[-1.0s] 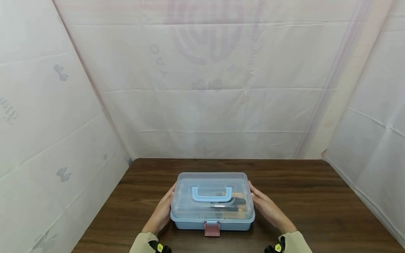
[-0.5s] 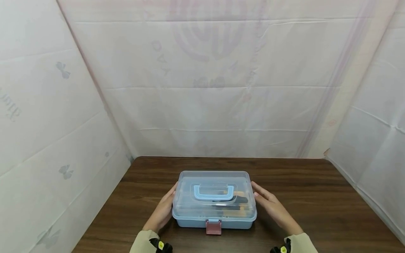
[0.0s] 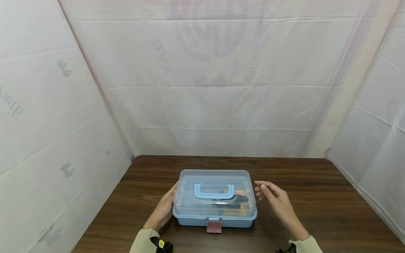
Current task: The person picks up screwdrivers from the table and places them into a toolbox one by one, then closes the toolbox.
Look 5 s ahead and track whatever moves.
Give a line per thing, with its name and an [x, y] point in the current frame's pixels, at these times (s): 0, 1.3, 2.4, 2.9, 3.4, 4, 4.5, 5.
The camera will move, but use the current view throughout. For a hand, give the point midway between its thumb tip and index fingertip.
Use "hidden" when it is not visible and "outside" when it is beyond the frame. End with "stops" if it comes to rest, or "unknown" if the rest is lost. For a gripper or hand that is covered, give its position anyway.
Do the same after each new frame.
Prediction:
right hand: [254, 185] [223, 228] [218, 230] [218, 233] [216, 241] [216, 239] [217, 238] [217, 235]

